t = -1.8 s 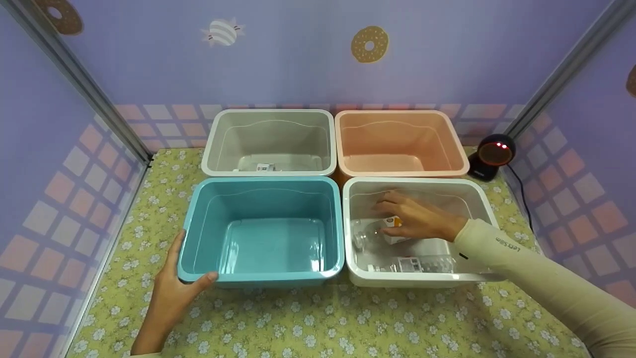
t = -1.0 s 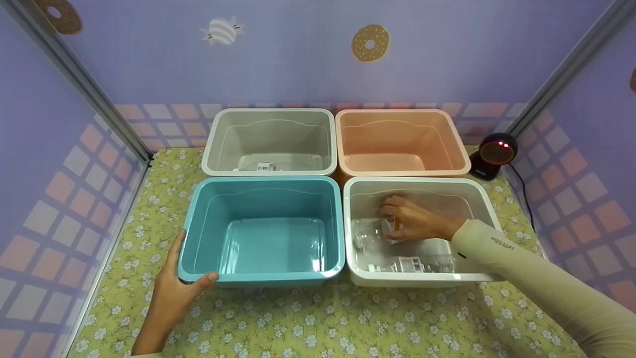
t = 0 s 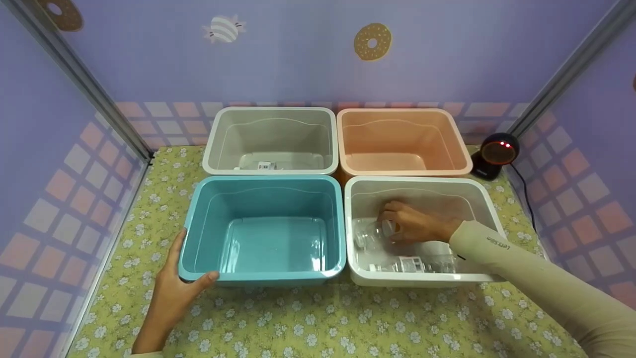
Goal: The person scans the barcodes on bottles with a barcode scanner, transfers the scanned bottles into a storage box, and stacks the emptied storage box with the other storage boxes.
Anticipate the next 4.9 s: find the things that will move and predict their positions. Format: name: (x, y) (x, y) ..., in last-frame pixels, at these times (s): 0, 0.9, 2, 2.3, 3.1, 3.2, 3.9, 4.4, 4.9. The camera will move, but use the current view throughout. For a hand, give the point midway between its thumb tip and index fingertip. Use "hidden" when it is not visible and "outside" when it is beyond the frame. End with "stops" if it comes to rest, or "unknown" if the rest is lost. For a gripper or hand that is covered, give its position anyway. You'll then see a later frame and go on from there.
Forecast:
small bottle with white and orange label: (390, 231) (389, 232) (397, 216) (403, 212) (420, 202) (421, 201) (436, 192) (451, 185) (472, 178)
right hand: (383, 227) (381, 232) (384, 208) (389, 201) (411, 190) (414, 188) (432, 178) (451, 171) (476, 163)

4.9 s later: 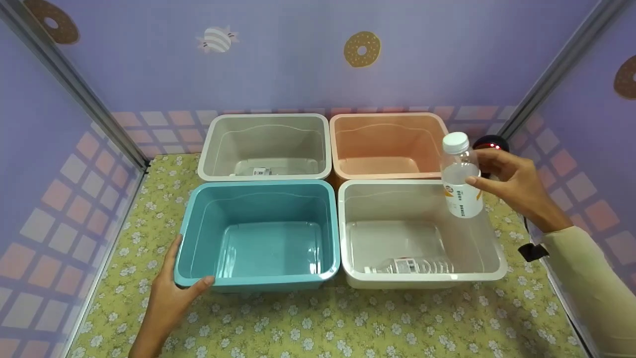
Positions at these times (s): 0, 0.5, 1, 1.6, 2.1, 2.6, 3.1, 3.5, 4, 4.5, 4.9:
small bottle with white and orange label: (461, 179) (484, 167) (496, 169) (498, 171) (494, 175) (493, 174) (492, 173) (491, 174) (488, 172) (492, 168) (493, 164)
right hand: (464, 164) (490, 155) (501, 158) (502, 161) (495, 164) (492, 163) (492, 162) (492, 162) (488, 160) (492, 156) (492, 154)

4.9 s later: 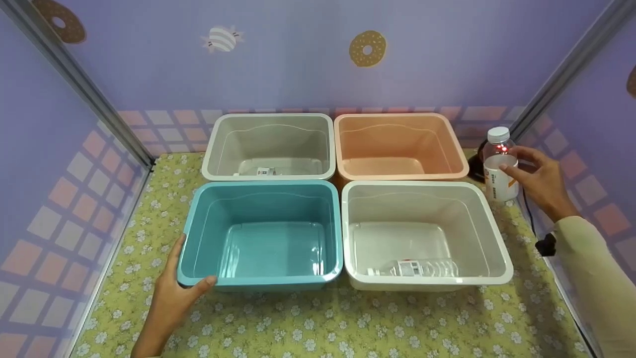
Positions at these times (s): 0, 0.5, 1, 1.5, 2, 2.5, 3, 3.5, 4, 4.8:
small bottle with white and orange label: (500, 166) (498, 161) (496, 157) (491, 155) (483, 155) (477, 154) (467, 151) (454, 149) (442, 147) (423, 151)
right hand: (499, 156) (498, 151) (494, 146) (488, 143) (477, 144) (470, 143) (460, 142) (447, 141) (434, 140) (418, 148)

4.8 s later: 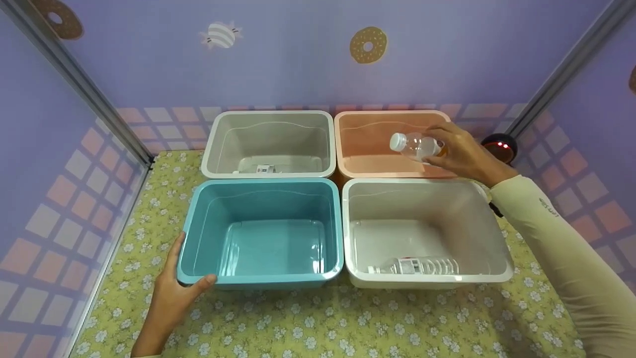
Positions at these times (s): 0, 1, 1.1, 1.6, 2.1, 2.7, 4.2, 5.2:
small bottle with white and orange label: (424, 148) (416, 153) (415, 153) (410, 164) (381, 164) stops
right hand: (419, 145) (411, 154) (411, 154) (410, 155) (411, 156) (406, 171) (395, 213) (388, 233)

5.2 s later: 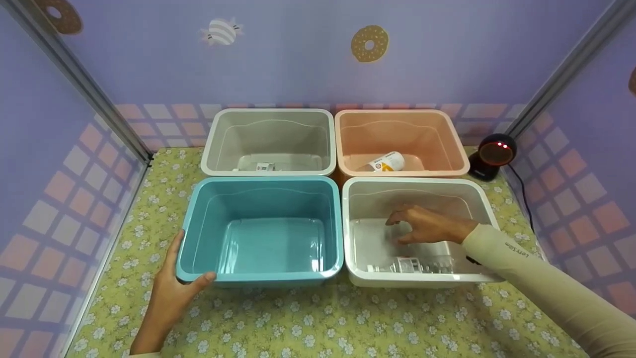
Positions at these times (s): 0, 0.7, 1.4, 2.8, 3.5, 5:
clear ribbed bottle with red and white label: (413, 266) (413, 266) (413, 267) (414, 244) (425, 223) (463, 180)
right hand: (388, 232) (388, 252) (390, 262) (394, 229) (413, 201) (472, 162)

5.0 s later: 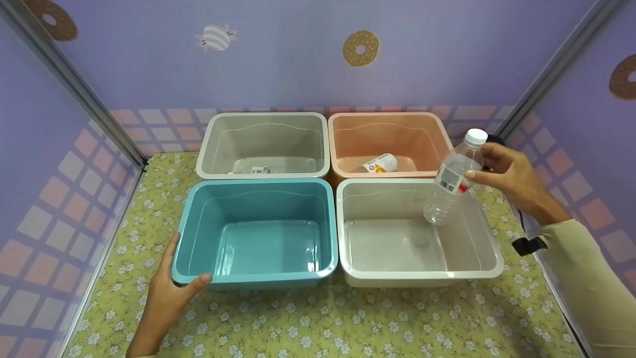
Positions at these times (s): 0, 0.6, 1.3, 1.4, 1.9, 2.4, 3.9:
clear ribbed bottle with red and white label: (453, 179) (472, 171) (499, 155) (500, 154) (509, 152) (517, 152) (507, 179)
right hand: (461, 162) (484, 150) (511, 137) (512, 136) (521, 132) (528, 133) (508, 161)

